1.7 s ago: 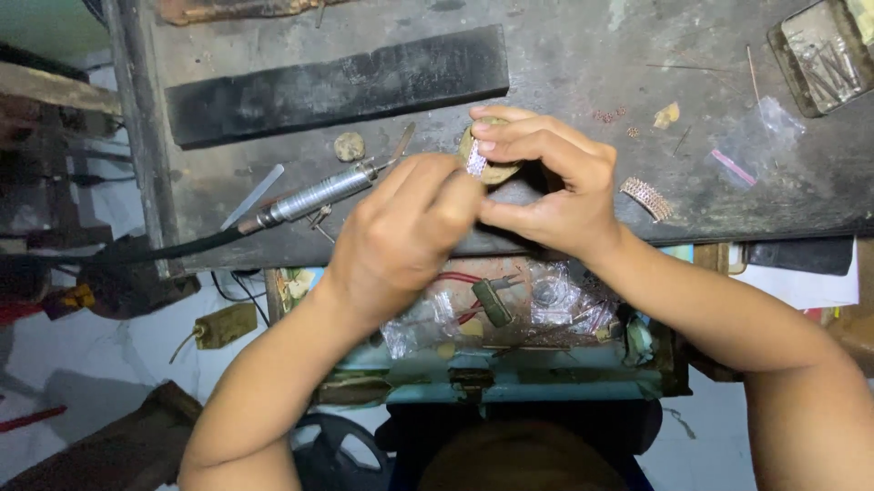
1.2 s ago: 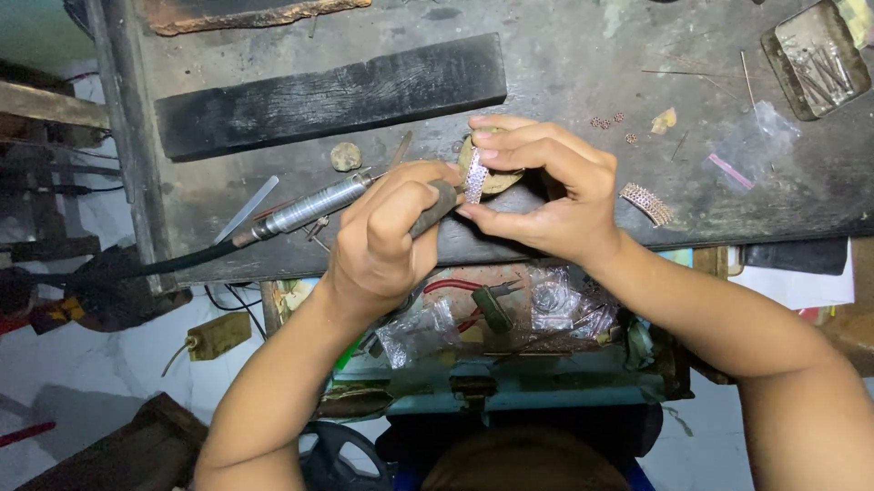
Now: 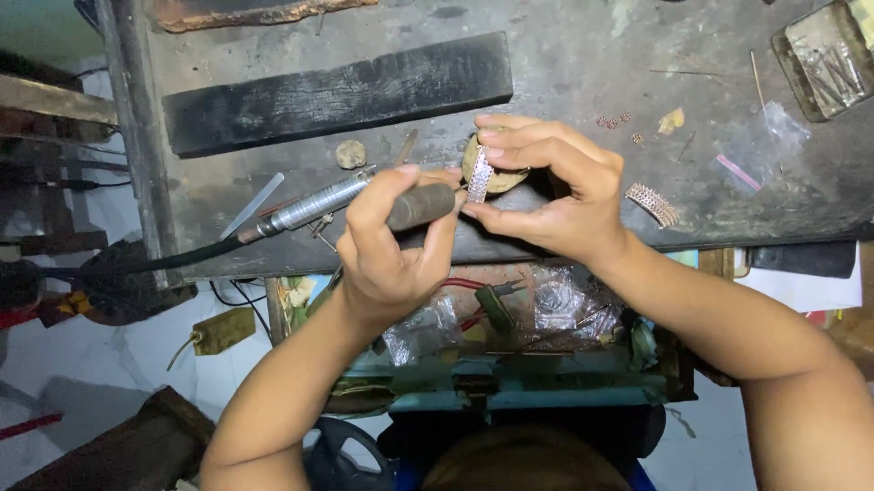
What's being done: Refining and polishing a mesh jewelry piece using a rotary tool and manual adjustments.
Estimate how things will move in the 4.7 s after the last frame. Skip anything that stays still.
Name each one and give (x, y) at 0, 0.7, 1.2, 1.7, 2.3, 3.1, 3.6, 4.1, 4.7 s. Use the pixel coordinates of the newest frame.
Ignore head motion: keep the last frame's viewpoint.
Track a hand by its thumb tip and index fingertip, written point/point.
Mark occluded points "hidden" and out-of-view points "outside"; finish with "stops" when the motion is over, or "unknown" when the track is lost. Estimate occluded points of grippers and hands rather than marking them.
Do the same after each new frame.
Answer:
wooden-handled blade tool: (423, 206) (416, 179) (417, 176) (409, 184) (401, 194) (414, 188) (419, 186) (422, 179) (425, 177)
left hand: (456, 193)/(417, 175) (463, 189)/(405, 143) (464, 185)/(405, 139) (449, 191)/(399, 146) (451, 203)/(394, 164) (457, 196)/(412, 168) (454, 193)/(420, 166) (459, 196)/(425, 157) (459, 190)/(437, 158)

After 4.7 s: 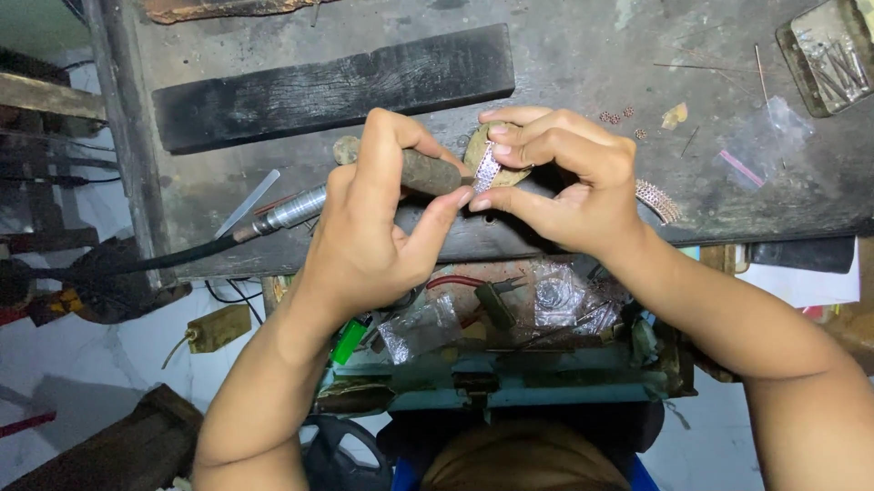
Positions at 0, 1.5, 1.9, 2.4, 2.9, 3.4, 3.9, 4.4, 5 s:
wooden-handled blade tool: (429, 175) (423, 214) (427, 237) (437, 237) (449, 235) (453, 235) (444, 240) (445, 237) (436, 239)
left hand: (464, 188)/(441, 155) (464, 214)/(439, 189) (451, 210)/(468, 187) (465, 217)/(470, 191) (477, 218)/(475, 196) (489, 218)/(477, 195) (474, 214)/(470, 196) (473, 212)/(472, 193) (461, 213)/(468, 195)
right hand: (473, 213)/(507, 164) (479, 194)/(504, 136) (480, 198)/(506, 142) (483, 199)/(507, 145) (483, 198)/(508, 146) (481, 198)/(509, 151) (478, 199)/(505, 157) (477, 200)/(504, 157) (473, 211)/(503, 164)

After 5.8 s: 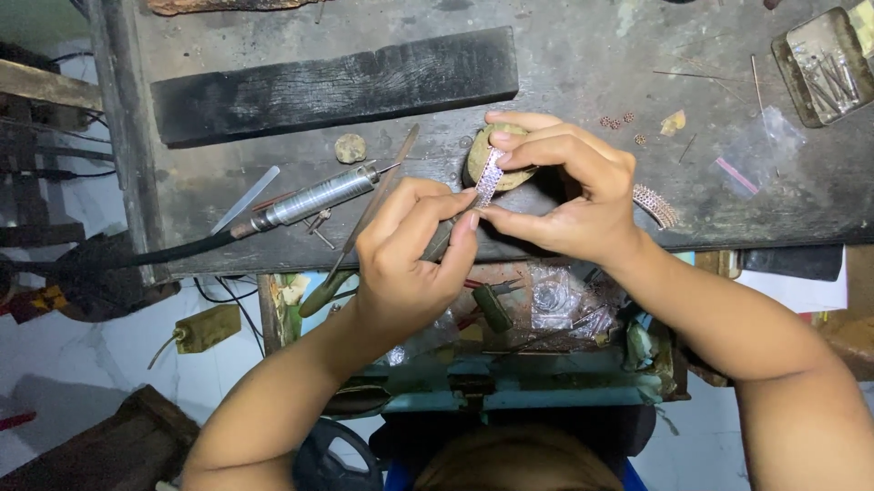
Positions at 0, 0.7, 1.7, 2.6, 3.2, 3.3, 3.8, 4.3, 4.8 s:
wooden-handled blade tool: (441, 237) (435, 229) (481, 211) (448, 215) (426, 218) (431, 226) (446, 241) (448, 235) (434, 232)
left hand: (465, 211)/(471, 198) (468, 205)/(474, 184) (476, 211)/(475, 198) (444, 207)/(455, 234) (454, 202)/(458, 186) (454, 209)/(460, 183) (470, 216)/(474, 193) (471, 213)/(474, 195) (458, 212)/(457, 192)
right hand: (475, 212)/(504, 163) (473, 214)/(502, 162) (476, 197)/(508, 165) (478, 192)/(507, 167) (470, 210)/(508, 165) (470, 207)/(508, 165) (472, 207)/(511, 169) (470, 209)/(510, 159) (464, 205)/(504, 152)

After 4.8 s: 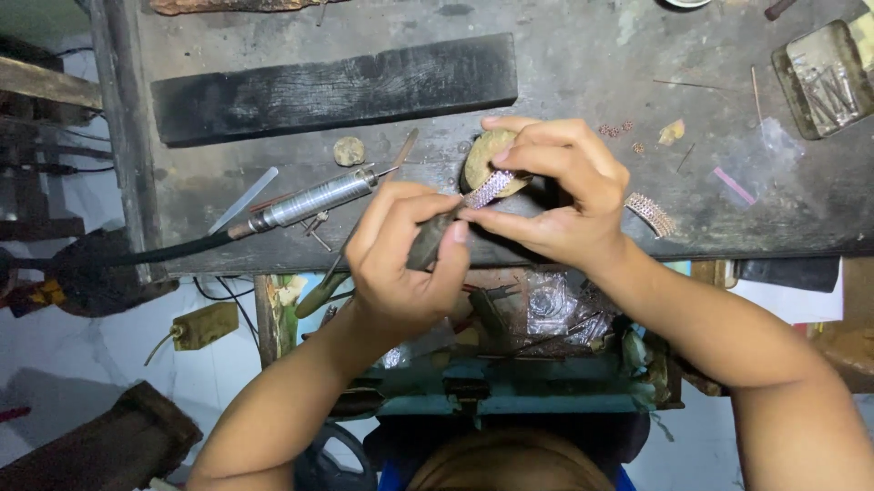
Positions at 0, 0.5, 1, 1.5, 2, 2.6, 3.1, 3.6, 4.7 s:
curved metal mesh jewelry strip: (489, 188) (484, 167) (493, 174) (500, 167) (499, 166) (490, 167) stops
wooden-handled blade tool: (429, 240) (404, 230) (422, 239) (444, 246) (454, 242) (448, 230) (465, 207) stops
left hand: (453, 221)/(452, 201) (428, 214)/(413, 183) (439, 233)/(436, 197) (461, 241)/(457, 210) (471, 236)/(467, 205) (455, 218)/(463, 197) (457, 203)/(462, 194) (453, 195)/(466, 189) (456, 202)/(463, 196)
right hand: (460, 213)/(500, 162) (474, 175)/(520, 188) (476, 202)/(515, 181) (470, 210)/(507, 157) (481, 198)/(506, 157) (477, 200)/(499, 160) stops

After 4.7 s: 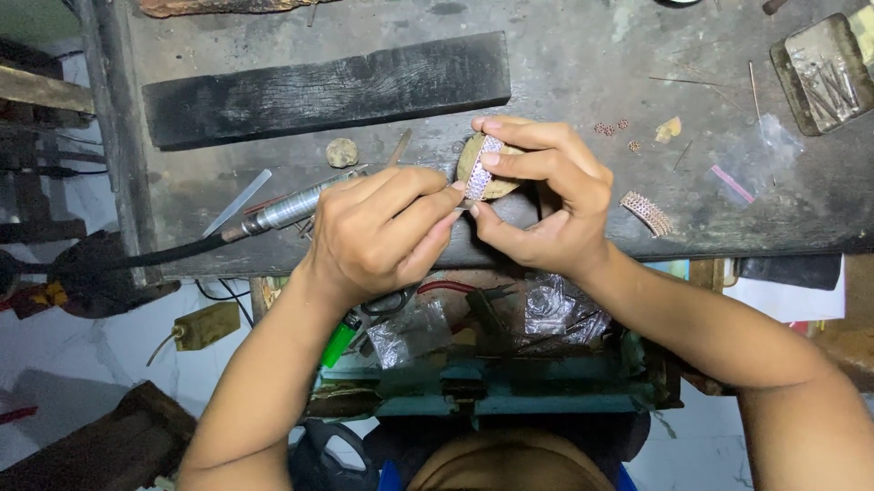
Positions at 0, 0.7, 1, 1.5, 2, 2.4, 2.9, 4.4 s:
wooden-handled blade tool: (460, 209) (454, 205) (457, 202) (442, 199) (435, 249) (445, 250) (445, 246) (437, 245)
left hand: (448, 205)/(455, 198) (443, 201)/(454, 196) (443, 194)/(454, 196) (430, 197)/(442, 187) (450, 236)/(451, 199) (459, 238)/(459, 203) (463, 233)/(459, 203) (465, 229)/(453, 213)

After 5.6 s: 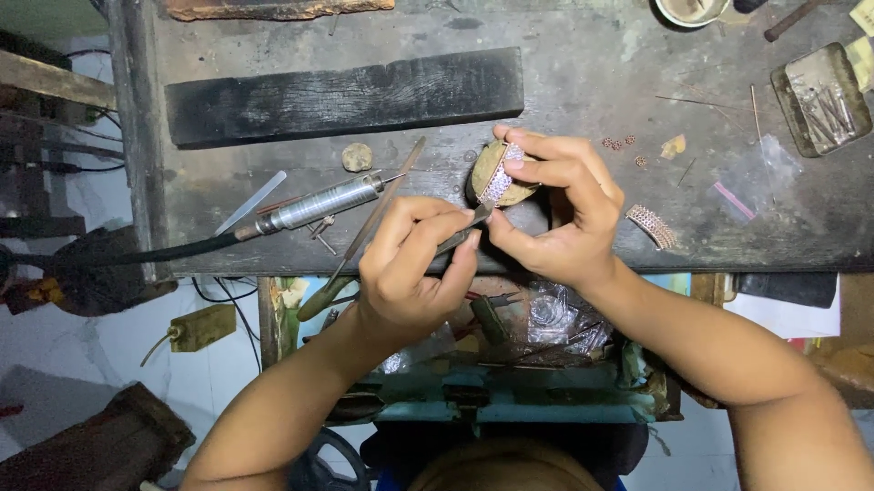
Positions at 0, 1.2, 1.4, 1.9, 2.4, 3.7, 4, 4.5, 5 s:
wooden-handled blade tool: (457, 236) (456, 236) (459, 235) (448, 241) (441, 242) (445, 233) (439, 244) (472, 218) hidden
left hand: (468, 229)/(469, 219) (470, 231)/(466, 217) (473, 228)/(468, 211) (466, 233)/(466, 214) (461, 231)/(462, 214) (459, 221)/(471, 199) (458, 218)/(472, 201) (460, 215)/(474, 205) (449, 206)/(438, 227)
right hand: (487, 201)/(513, 171) (483, 204)/(509, 175) (481, 208)/(508, 175) (476, 213)/(516, 170) (472, 214)/(512, 177) (479, 212)/(504, 177) stops

